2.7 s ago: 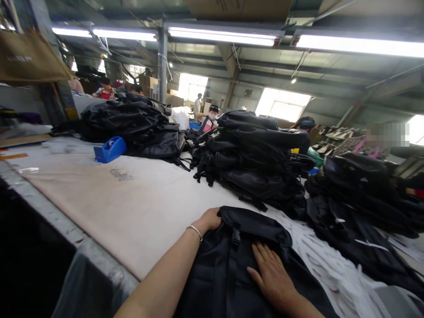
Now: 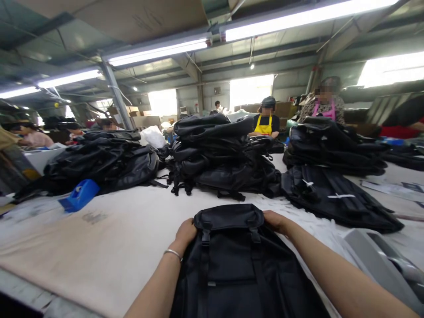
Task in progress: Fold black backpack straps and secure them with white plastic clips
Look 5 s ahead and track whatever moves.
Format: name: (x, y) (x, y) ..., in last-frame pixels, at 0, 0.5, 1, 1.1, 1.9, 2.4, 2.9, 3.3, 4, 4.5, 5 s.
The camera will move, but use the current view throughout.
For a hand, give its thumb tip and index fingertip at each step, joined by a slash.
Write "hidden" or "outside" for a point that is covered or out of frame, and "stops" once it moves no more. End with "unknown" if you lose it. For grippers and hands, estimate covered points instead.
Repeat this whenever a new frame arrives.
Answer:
black backpack with buckled flap: (232, 281) (233, 280) (231, 284) (230, 281) (242, 304) (233, 300) (234, 301) (231, 302) (231, 295) (231, 301) (229, 300)
left hand: (197, 221)/(198, 225) (195, 221)/(195, 226) (192, 219)/(197, 219) (190, 219)/(196, 217) (236, 262)/(235, 243) (235, 266)/(232, 243) (235, 267)/(234, 248) (231, 256)/(230, 248) (240, 244)/(238, 240) (243, 238)/(241, 237) (237, 249)/(242, 234)

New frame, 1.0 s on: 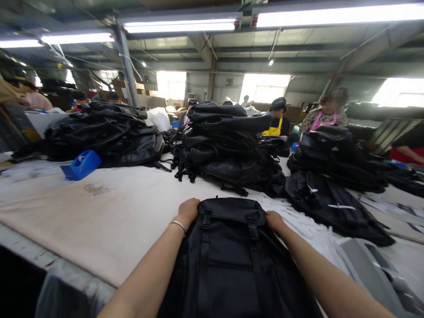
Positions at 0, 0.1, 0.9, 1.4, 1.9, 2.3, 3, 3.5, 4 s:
black backpack with buckled flap: (229, 269) (228, 267) (240, 288) (232, 284) (232, 285) (231, 285) (233, 279) (235, 284) (236, 283)
left hand: (197, 206)/(201, 206) (196, 205)/(201, 204) (237, 250)/(237, 233) (237, 254)/(235, 233) (237, 255)/(236, 237) (234, 244)/(233, 237) (243, 235)/(241, 232) (247, 230)/(243, 229) (241, 239)/(247, 226)

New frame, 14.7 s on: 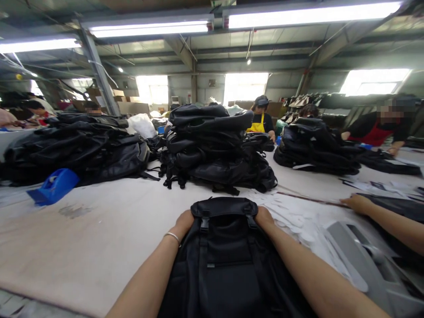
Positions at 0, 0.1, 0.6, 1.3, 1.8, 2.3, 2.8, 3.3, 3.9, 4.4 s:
black backpack with buckled flap: (229, 265) (228, 264) (228, 268) (233, 278) (237, 290) (240, 284) (239, 283) (245, 286) (236, 277) (238, 272)
right hand: (251, 211)/(251, 213) (253, 210)/(252, 213) (223, 245)/(227, 224) (221, 231)/(227, 219) outside/(211, 306) outside outside outside (259, 294)/(267, 301) (273, 317)/outside

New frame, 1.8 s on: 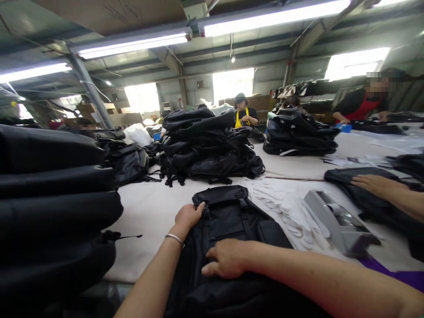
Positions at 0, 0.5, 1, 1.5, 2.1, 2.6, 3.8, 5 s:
black backpack with buckled flap: (229, 246) (232, 244) (231, 243) (234, 242) (228, 239) (229, 235) (228, 240) (230, 244)
left hand: (203, 204)/(197, 213) (201, 199)/(196, 203) (200, 199)/(196, 204) (204, 197)/(198, 191) (237, 197)/(242, 191) (234, 194)/(236, 194) (209, 212)/(208, 203) (199, 211)/(195, 202)
right hand: (206, 270)/(209, 255) (224, 301)/(220, 294) (227, 295)/(228, 291) (268, 258)/(254, 258) (241, 240)/(249, 246) (247, 248)/(255, 258) (247, 215)/(247, 205) (243, 207)/(243, 198)

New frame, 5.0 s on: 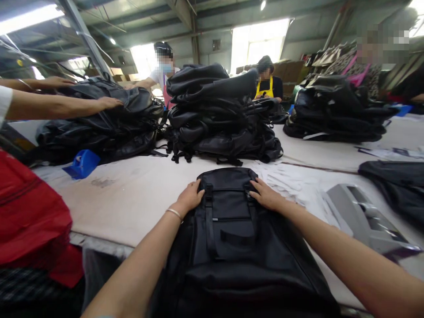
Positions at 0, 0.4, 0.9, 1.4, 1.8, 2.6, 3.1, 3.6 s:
black backpack with buckled flap: (233, 230) (233, 234) (235, 222) (231, 212) (235, 219) (233, 220) (232, 222) (233, 224)
left hand: (203, 193)/(199, 183) (193, 217)/(186, 207) (200, 193)/(198, 184) (202, 246)/(196, 214) (208, 232)/(198, 229) (227, 295)/(224, 259) (192, 266)/(200, 261) (181, 245)/(187, 226)
right hand: (252, 194)/(253, 184) (276, 210)/(276, 206) (273, 196)/(268, 189) (276, 250)/(264, 241) (269, 234)/(272, 234) (223, 236)/(232, 235) (233, 262)/(236, 270) (250, 255)/(233, 253)

